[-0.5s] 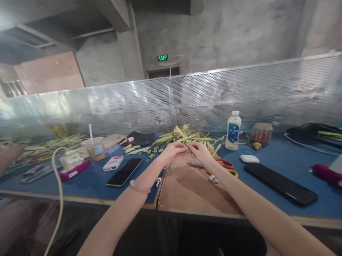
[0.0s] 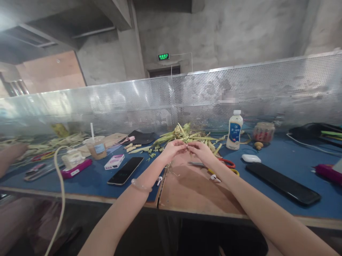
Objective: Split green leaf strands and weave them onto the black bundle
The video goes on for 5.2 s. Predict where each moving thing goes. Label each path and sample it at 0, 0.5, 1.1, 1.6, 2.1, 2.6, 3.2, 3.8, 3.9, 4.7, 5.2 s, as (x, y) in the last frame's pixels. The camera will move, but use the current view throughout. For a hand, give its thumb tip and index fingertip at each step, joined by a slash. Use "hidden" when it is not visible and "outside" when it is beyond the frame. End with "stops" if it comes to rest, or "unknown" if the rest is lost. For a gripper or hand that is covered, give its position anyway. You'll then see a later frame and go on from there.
right hand: (188, 148)/(186, 146) (189, 147)/(187, 147) (190, 146)/(186, 147) (189, 150)/(186, 144) (187, 147)/(187, 149) (190, 144)/(188, 146) (191, 142)/(192, 149) (191, 147)/(187, 147) (192, 146)/(188, 147) (192, 146)/(193, 140) (193, 144)/(191, 147)

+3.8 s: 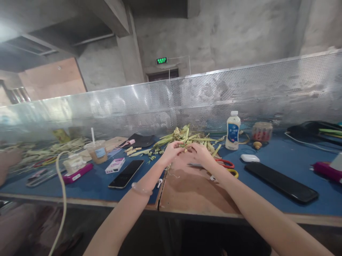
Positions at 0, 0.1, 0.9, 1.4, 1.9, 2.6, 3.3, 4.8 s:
left hand: (185, 150)/(185, 144) (186, 153)/(188, 148) (188, 152)/(188, 152) (186, 150)/(186, 148) (186, 152)/(187, 148) (189, 151)/(188, 147) (184, 143)/(187, 144) (176, 139)/(178, 139)
right hand: (190, 149)/(186, 149) (191, 148)/(187, 149) (191, 147)/(192, 142) (191, 145)/(189, 149) (190, 151)/(190, 152) (189, 147)/(190, 142) (190, 144)/(187, 143) (197, 139)/(195, 141)

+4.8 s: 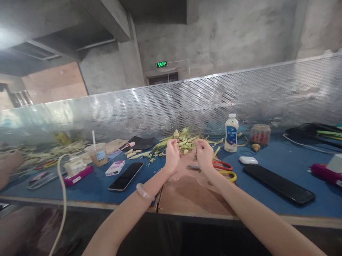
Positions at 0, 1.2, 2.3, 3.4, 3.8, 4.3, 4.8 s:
left hand: (175, 142)/(177, 142) (175, 140)/(177, 142) (181, 143)/(179, 142) (187, 147)/(189, 149) (183, 144)/(183, 148) (180, 143)/(180, 147) (179, 143)/(180, 148)
right hand: (196, 141)/(194, 143) (186, 150)/(182, 146) (191, 145)/(191, 147) (192, 146)/(195, 149) (189, 146)/(192, 150) stops

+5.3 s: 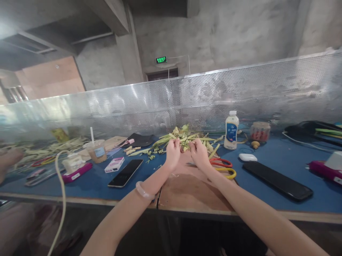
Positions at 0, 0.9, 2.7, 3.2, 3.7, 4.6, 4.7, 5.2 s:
left hand: (179, 140)/(179, 144) (183, 144)/(182, 147) (184, 145)/(186, 145) (185, 145)/(187, 146) (183, 143)/(182, 144) (185, 145)/(184, 147) (185, 145)/(183, 147) (182, 142)/(181, 145)

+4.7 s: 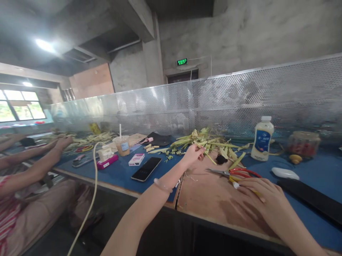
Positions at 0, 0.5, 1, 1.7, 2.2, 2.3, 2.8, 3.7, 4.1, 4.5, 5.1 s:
woven green leaf strand piece: (207, 154) (207, 151) (205, 147) (207, 148) (208, 150) (208, 150) (207, 151) (210, 152) (210, 154) (209, 156) (208, 148)
left hand: (206, 148)/(204, 150) (204, 145)/(202, 147) (204, 144)/(203, 146) (208, 152)/(207, 152) (208, 153)/(207, 154) (208, 153)/(207, 153) (210, 151)/(211, 154) (212, 157)/(214, 156) (212, 157)/(212, 155) (209, 153)/(210, 153) (205, 148)/(206, 146)
right hand: (245, 188)/(239, 187) (236, 184)/(234, 185) (209, 155)/(204, 145) (214, 153)/(210, 145) (214, 156)/(209, 147) (214, 156)/(209, 147) (212, 157)/(206, 145) (214, 152)/(213, 141) (216, 149)/(217, 139) (213, 153)/(214, 157) (218, 148)/(219, 149)

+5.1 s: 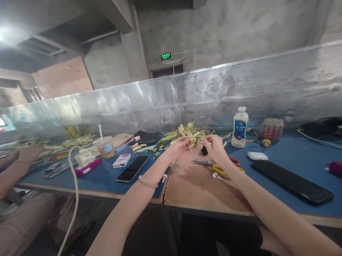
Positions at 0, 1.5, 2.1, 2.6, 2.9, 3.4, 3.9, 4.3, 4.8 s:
woven green leaf strand piece: (192, 142) (184, 139) (189, 144) (190, 143) (190, 143) (190, 143) (191, 144) (192, 144) (191, 141)
left hand: (189, 142)/(190, 140) (185, 138)/(191, 141) (190, 142)/(191, 149) (188, 139)/(194, 145) (190, 141)/(194, 143) (191, 147)/(193, 144) (191, 150)/(195, 141) (193, 150)/(196, 139) (192, 144)/(195, 147)
right hand: (201, 141)/(202, 142) (186, 143)/(185, 140) (190, 146)/(190, 147) (191, 145)/(192, 144) (190, 145)/(190, 143) (192, 142)/(190, 141) (193, 143)/(194, 139) (196, 143)/(195, 140) (195, 142)/(196, 134)

